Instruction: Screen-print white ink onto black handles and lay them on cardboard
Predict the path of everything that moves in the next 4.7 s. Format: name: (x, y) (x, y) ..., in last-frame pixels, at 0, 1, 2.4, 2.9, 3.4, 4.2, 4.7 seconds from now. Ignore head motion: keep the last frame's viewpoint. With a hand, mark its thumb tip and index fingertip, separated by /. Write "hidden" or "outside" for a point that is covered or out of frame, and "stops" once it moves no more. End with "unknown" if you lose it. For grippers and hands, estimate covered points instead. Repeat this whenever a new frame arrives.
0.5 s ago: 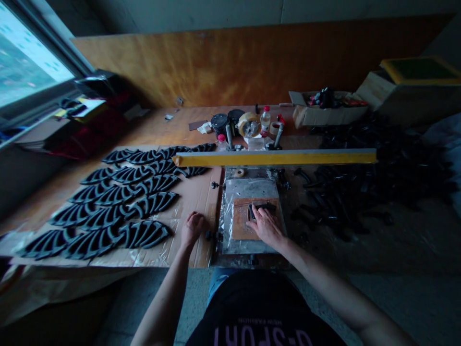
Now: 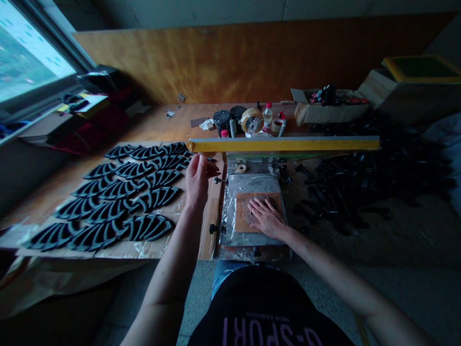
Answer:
screen-printing frame with yellow edge: (270, 149) (258, 207) (266, 151) (266, 151) (264, 200) (259, 207) (263, 203)
clear squeegee: (263, 165) (262, 218) hidden hidden (258, 169) (259, 202) (260, 171)
black plastic handle: (259, 206) hidden (238, 211) hidden hidden (208, 211) (208, 211)
black plastic handle: hidden hidden (264, 206) (274, 199) hidden hidden hidden
left hand: (204, 158)/(212, 161) (230, 213)/(226, 206) (245, 212)/(250, 221) unknown
right hand: (251, 224)/(247, 208) (268, 214)/(263, 217) (268, 213)/(268, 214) (280, 206)/(274, 200) unknown

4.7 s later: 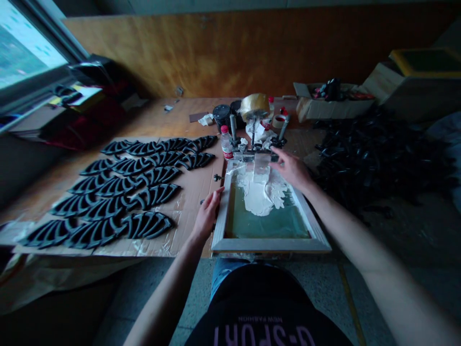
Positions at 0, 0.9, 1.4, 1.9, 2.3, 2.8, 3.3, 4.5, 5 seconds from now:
screen-printing frame with yellow edge: (264, 202) (272, 147) (272, 147) (266, 201) (261, 204) (261, 205) (274, 156) (273, 148) (273, 148)
clear squeegee: (261, 169) (261, 169) (261, 169) (261, 169) (263, 207) (262, 203) (261, 137) stops
large roll of clear tape: (256, 107) (253, 117) (253, 117) (255, 106) (255, 111) (255, 111) (252, 116) stops
black plastic handle: hidden (300, 193) (262, 207) hidden hidden hidden (263, 206) hidden (190, 214)
black plastic handle: hidden hidden hidden hidden hidden hidden hidden (307, 192) (268, 205)
right hand: (275, 164)/(274, 150) (301, 202)/(294, 194) (271, 203)/(263, 201) (294, 182)/(289, 180) (266, 205)/(262, 208) (259, 206)/(255, 203) (279, 185)/(283, 186) (305, 196)/(297, 195) (275, 202)/(265, 198)

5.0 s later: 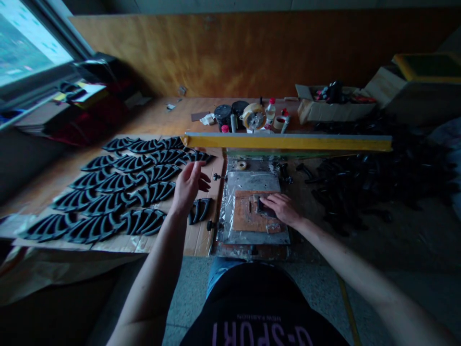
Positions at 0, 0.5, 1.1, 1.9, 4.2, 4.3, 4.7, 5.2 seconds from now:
screen-printing frame with yellow edge: (272, 147) (264, 199) (259, 205) (268, 174) (273, 153) (273, 153) (273, 153) (266, 197)
clear squeegee: (261, 137) (261, 137) (262, 214) (254, 143) stops
large roll of clear tape: (254, 117) (255, 107) (257, 111) (254, 113) (255, 117) (255, 117) (255, 117) (256, 108)
black plastic handle: (265, 205) hidden hidden (259, 206) (184, 206) stops
black plastic handle: hidden hidden hidden hidden (311, 188) (310, 188) (258, 206) hidden
left hand: (199, 164)/(206, 167) (217, 193)/(224, 193) (228, 210)/(226, 204) (207, 166)/(220, 167) (190, 208)/(186, 214) (191, 209)/(188, 214) (208, 177)/(209, 183) (213, 186)/(223, 189)

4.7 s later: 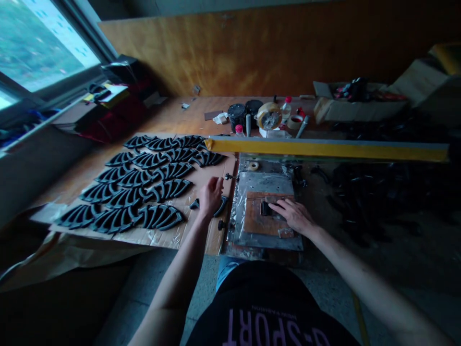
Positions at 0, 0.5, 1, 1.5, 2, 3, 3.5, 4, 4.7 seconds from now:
screen-printing frame with yellow edge: (295, 152) (280, 201) (271, 207) (271, 208) (285, 184) (266, 156) stops
clear squeegee: (273, 146) (273, 146) (272, 202) (275, 223) (276, 145) stops
large roll of clear tape: (269, 117) (272, 107) (274, 111) (274, 111) (271, 111) (271, 116) stops
black plastic handle: (223, 205) (223, 205) (223, 205) (223, 205) (223, 205) (223, 205) (222, 193) stops
black plastic handle: (214, 204) (214, 204) (214, 204) (214, 204) (214, 204) (214, 204) (215, 194) stops
black plastic handle: (206, 204) (206, 204) (206, 204) (206, 204) (206, 204) (206, 204) (205, 193) stops
black plastic handle: (196, 205) (196, 205) (196, 205) (196, 205) (196, 205) (196, 205) (198, 193) stops
black plastic handle: (271, 209) hidden hidden hidden hidden (221, 216) (194, 197) stops
left hand: (221, 178)/(223, 183) (228, 189)/(238, 191) (240, 209)/(238, 202) (241, 209)/(238, 203) (221, 167)/(236, 173) (214, 206)/(221, 212) unknown
right hand: (283, 211)/(269, 205) (314, 184)/(308, 186) (277, 204)/(273, 205) (278, 219)/(271, 219) (312, 161)/(311, 160) (224, 215)/(221, 211) (213, 206)/(217, 200) (216, 206)/(216, 201) (229, 204)/(230, 200)

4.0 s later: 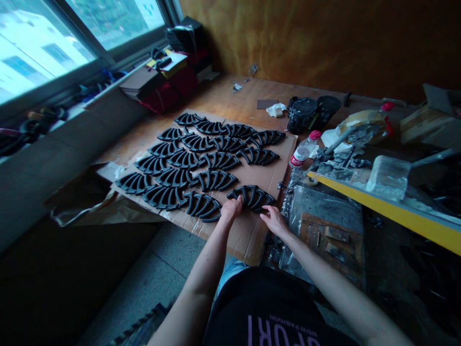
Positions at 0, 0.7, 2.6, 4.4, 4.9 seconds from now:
screen-printing frame with yellow edge: (382, 197) (382, 197) (382, 197) (366, 262) (335, 243)
clear squeegee: (388, 179) (388, 179) (388, 179) (388, 179) (359, 263)
large roll of clear tape: (364, 130) (364, 130) (364, 130) (400, 124) (405, 134)
black plastic handle: (269, 200) (267, 199) hidden (279, 183) (279, 183)
black plastic handle: (261, 199) (260, 197) hidden (274, 182) (274, 182)
black plastic handle: (254, 197) (253, 193) hidden (269, 181) (269, 181)
black plastic handle: (246, 195) (245, 191) hidden (263, 181) (263, 181)
black plastic handle: (236, 196) (235, 193) hidden (256, 182) (256, 182)
right hand: (262, 215)/(262, 208) (286, 225)/(284, 217) (443, 259)/(438, 259) (414, 243)/(405, 231) (354, 257)/(345, 257)

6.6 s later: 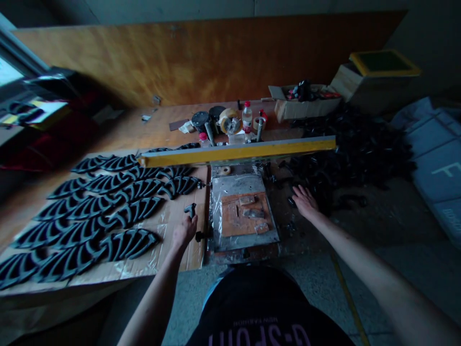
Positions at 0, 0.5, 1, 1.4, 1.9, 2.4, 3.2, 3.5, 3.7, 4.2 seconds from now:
screen-printing frame with yellow edge: (238, 155) (238, 155) (245, 205) (243, 208) (243, 208) (245, 201) (240, 157) (240, 157) (240, 157) (246, 205)
clear squeegee: (237, 139) (237, 139) (237, 139) (241, 199) (247, 223) (240, 142) stops
large roll of clear tape: (230, 122) (230, 122) (227, 114) (228, 118) (228, 118) (228, 113) (231, 122) (231, 122) (231, 122) (229, 112)
black plastic handle: (218, 217) (193, 223) (193, 223) (193, 223) (193, 223) (193, 223) (193, 223) (193, 223) (193, 223) hidden
black plastic handle: (295, 200) (241, 210) hidden hidden hidden hidden hidden (181, 225) (171, 231) (171, 231)
black plastic handle: hidden hidden hidden hidden hidden hidden (291, 182) (296, 185) (257, 199) hidden
right hand: (297, 200)/(290, 199) (246, 210)/(241, 208) unknown

